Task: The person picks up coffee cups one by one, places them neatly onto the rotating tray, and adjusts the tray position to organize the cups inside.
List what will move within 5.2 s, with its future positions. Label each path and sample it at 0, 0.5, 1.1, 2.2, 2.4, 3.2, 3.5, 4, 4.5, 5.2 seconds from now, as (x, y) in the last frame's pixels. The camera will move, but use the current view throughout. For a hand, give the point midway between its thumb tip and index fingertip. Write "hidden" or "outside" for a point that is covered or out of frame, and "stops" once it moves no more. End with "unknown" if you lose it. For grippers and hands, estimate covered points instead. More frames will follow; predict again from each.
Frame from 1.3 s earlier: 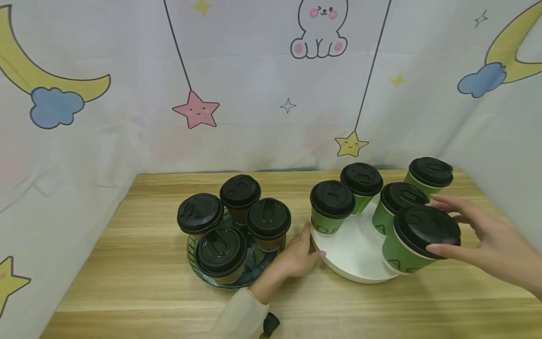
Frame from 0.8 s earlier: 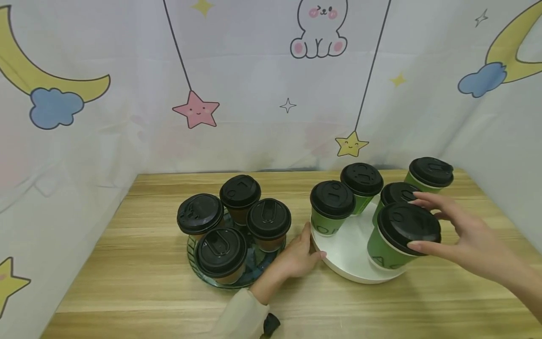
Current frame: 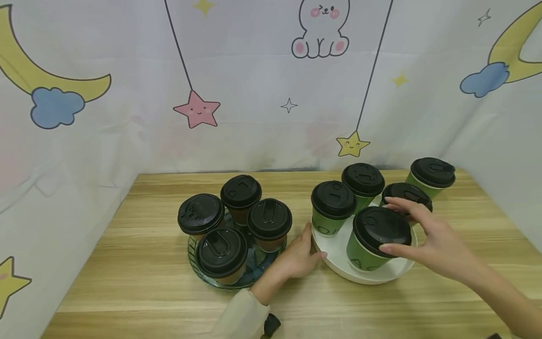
green paper coffee cup with black lid: (378, 239) (366, 243) (364, 244) (360, 243) (359, 243) (354, 241) (354, 241) (352, 241) (351, 240) (347, 236)
right hand: (376, 222) (365, 226) (362, 228) (357, 231) (356, 230) (352, 227) (352, 228) (373, 220) (406, 202) (431, 189)

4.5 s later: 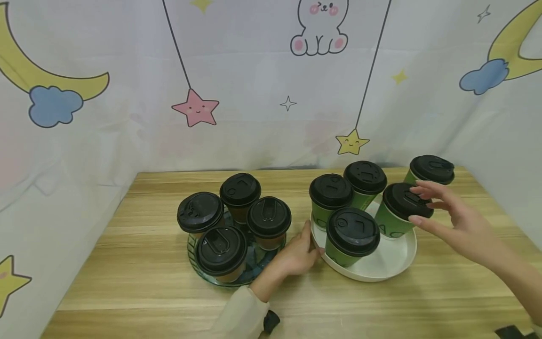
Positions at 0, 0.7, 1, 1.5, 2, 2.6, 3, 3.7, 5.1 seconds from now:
green paper coffee cup with black lid: (351, 237) (347, 234) (346, 234) (346, 234) (340, 227) (337, 224) stops
right hand: (405, 200) (430, 186) (439, 184) (444, 183) (447, 182) (446, 178) (444, 175) (441, 168) (432, 162)

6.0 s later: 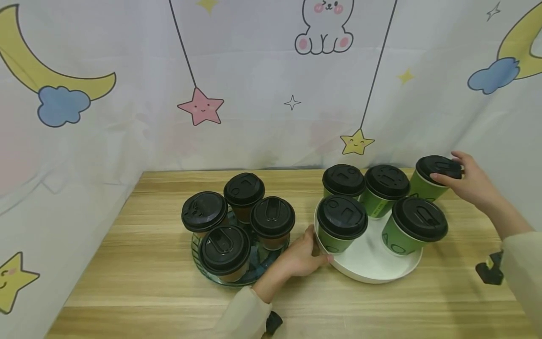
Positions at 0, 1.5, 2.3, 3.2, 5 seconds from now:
green paper coffee cup with black lid: (434, 178) (441, 185) (461, 193) (485, 212) (467, 262)
right hand: (435, 161) (445, 166) (469, 173) (499, 190) (486, 244)

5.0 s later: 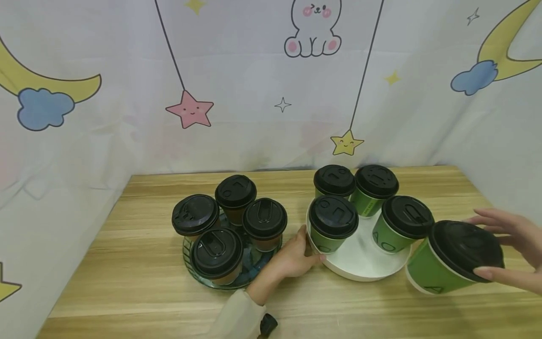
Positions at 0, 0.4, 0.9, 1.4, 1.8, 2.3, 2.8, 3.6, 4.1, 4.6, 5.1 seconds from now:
green paper coffee cup with black lid: (453, 257) (431, 255) (401, 249) (387, 244) (383, 243) (380, 244) stops
right hand: (471, 240) (445, 239) (410, 234) (391, 231) (386, 232) (384, 236) (382, 238) (379, 243) stops

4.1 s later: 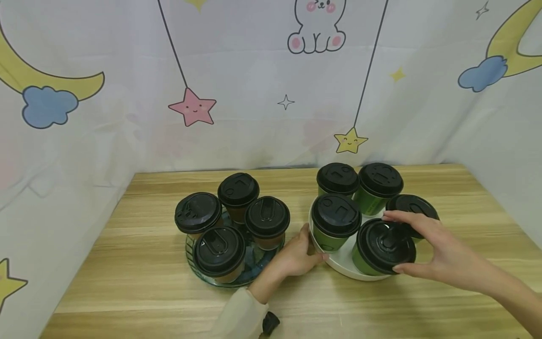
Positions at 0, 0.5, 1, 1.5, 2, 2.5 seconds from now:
right hand: (382, 242) (382, 242) (382, 240) (381, 238) (384, 230) unknown

